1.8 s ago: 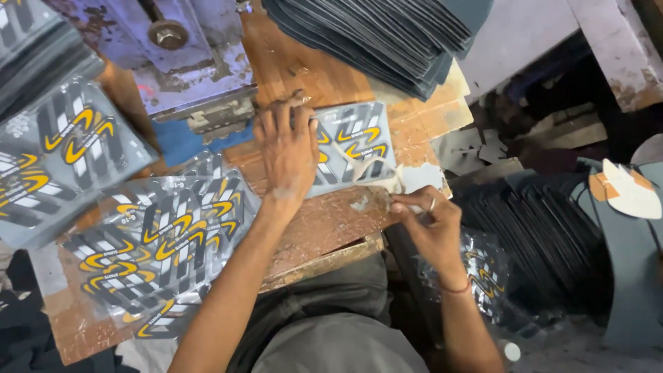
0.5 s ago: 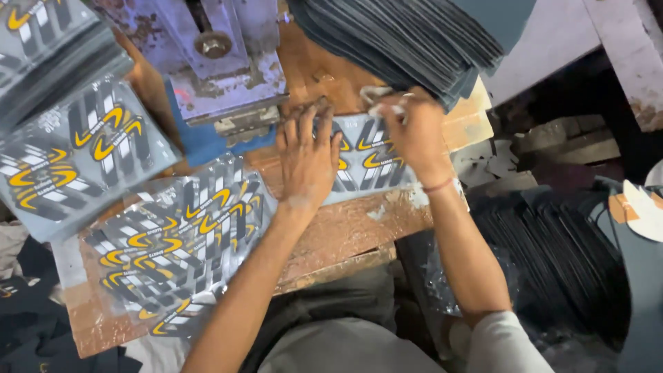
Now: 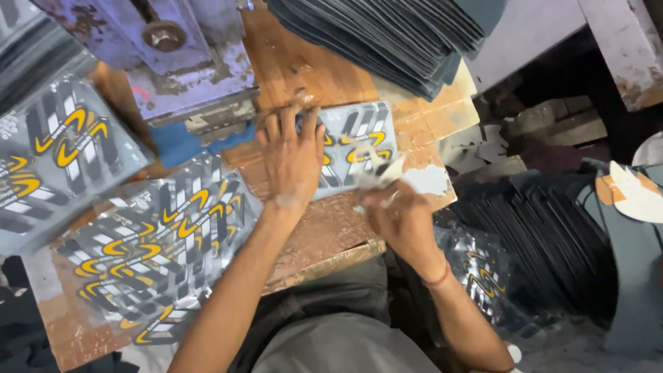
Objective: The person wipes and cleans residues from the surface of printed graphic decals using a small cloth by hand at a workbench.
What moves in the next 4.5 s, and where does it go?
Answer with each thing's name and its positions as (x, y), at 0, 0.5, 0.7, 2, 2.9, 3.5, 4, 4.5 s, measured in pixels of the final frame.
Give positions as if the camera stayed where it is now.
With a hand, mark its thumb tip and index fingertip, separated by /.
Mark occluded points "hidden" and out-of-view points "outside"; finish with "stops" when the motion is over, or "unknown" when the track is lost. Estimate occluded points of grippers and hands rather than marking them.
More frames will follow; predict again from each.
small white cloth rag: (379, 171) (397, 192) (450, 198) (359, 86) (423, 205) (343, 128) (363, 91) (366, 200)
clear striped decal sheet: (340, 148) (340, 148) (341, 147) (155, 250) (155, 250) hidden hidden hidden
clear striped decal sheet: hidden hidden hidden (340, 152) (340, 156) (153, 249) stops
left hand: (322, 127)/(313, 106) (320, 132)/(319, 114) (320, 132)/(321, 126) (313, 131)/(307, 106) (312, 141)/(305, 137) (320, 139)/(307, 104) (322, 130)/(315, 108) (320, 127)/(310, 115)
right hand: (373, 200)/(371, 194) (432, 218)/(432, 210) (470, 223)/(472, 217) (365, 96)/(366, 91) (444, 231)/(443, 223) (344, 157)/(341, 152) (373, 102)/(374, 98) (372, 230)/(371, 220)

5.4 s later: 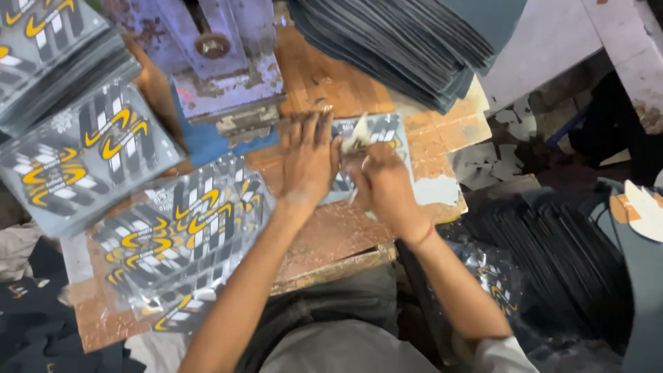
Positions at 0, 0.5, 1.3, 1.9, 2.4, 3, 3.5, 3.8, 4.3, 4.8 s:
small white cloth rag: (357, 137) (382, 114) (402, 184) (405, 185) (408, 188) (471, 223) (411, 183) (420, 182) (392, 134) (402, 129)
clear striped decal sheet: (350, 157) (350, 157) (304, 181) (167, 237) stops
clear striped decal sheet: hidden hidden (353, 158) (353, 158) (364, 105) (355, 154) (355, 154) (346, 156) (344, 150) (344, 145)
left hand: (340, 143)/(330, 112) (337, 139)/(328, 112) (286, 180)/(279, 166) (341, 152)/(322, 104) (331, 130)/(321, 127) (402, 209)/(407, 212) (337, 145)/(326, 116) (301, 142)/(314, 126) (321, 129)/(316, 115) (334, 125)/(320, 110)
right hand: (354, 166)/(349, 158) (392, 121)/(389, 114) (420, 209)/(423, 202) (423, 209)/(426, 202) (425, 211)/(428, 204) (491, 241)/(488, 236) (434, 185)/(433, 178) (444, 185)/(444, 177) (384, 150)/(386, 144) (390, 149)/(388, 142)

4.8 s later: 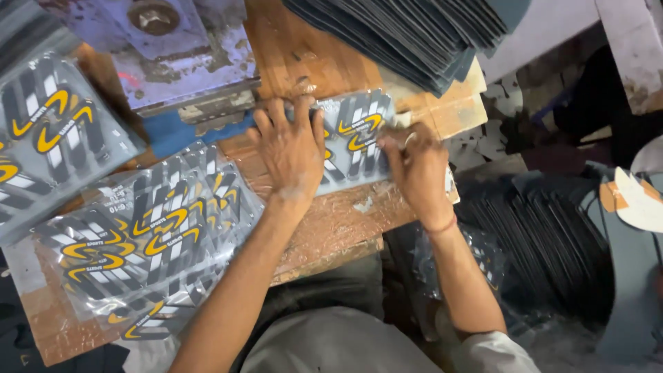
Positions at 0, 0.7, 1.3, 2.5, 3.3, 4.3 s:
small white cloth rag: (399, 122) (342, 123) (464, 144) (398, 120) (407, 154) (399, 235)
clear striped decal sheet: (334, 141) (334, 141) (285, 199) (135, 240) (135, 240) hidden
left hand: (322, 117)/(307, 99) (308, 128)/(309, 104) (234, 187)/(238, 174) (324, 127)/(314, 109) (324, 130)/(314, 118) (324, 164)/(306, 119)
right hand: (384, 145)/(383, 137) (337, 147)/(331, 144) (472, 145)/(472, 137) (391, 126)/(391, 122) (396, 182)/(398, 180) (403, 243)/(399, 219)

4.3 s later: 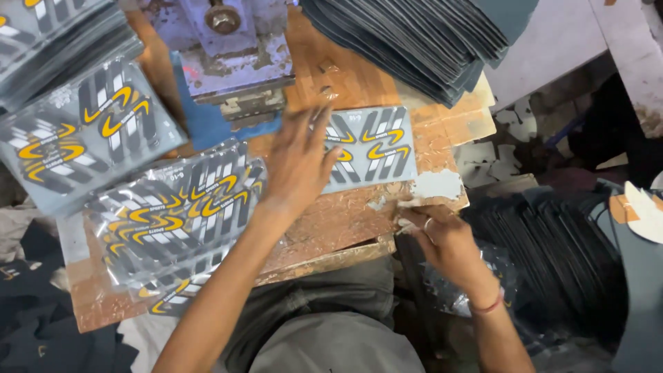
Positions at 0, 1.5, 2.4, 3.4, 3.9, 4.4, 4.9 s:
small white cloth rag: (406, 223) (417, 192) (367, 99) (408, 200) (371, 136) (368, 83) (392, 185)
clear striped decal sheet: (357, 148) (369, 148) (176, 211) (176, 211) hidden hidden hidden
clear striped decal sheet: hidden hidden (349, 146) (337, 160) (171, 216) stops
left hand: (338, 151)/(323, 110) (327, 142)/(331, 131) (340, 129)/(331, 103) (310, 162)/(306, 150) (341, 137)/(327, 98) (343, 127)/(338, 100) (343, 128)/(337, 107)
right hand: (410, 230)/(406, 207) (425, 206)/(424, 195) (369, 105)/(366, 103) (412, 209)/(412, 198) (373, 152)/(370, 138) (370, 90)/(366, 91) (404, 192)/(397, 183)

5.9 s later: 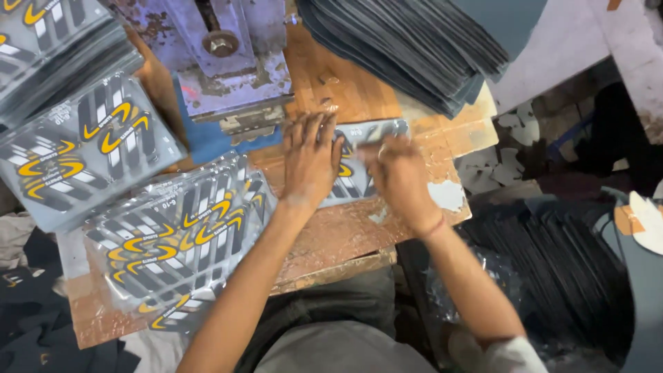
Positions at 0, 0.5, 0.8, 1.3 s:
small white cloth rag: (365, 151) (413, 176) (388, 221) (423, 203)
clear striped decal sheet: (352, 162) (352, 162) (352, 162) (197, 231)
left hand: (342, 139)/(331, 111) (345, 142)/(339, 128) (346, 143)/(342, 135) (237, 186)/(222, 150)
right hand: (363, 158)/(362, 152) (407, 192)/(402, 185) (397, 239)/(392, 227) (426, 215)/(427, 201)

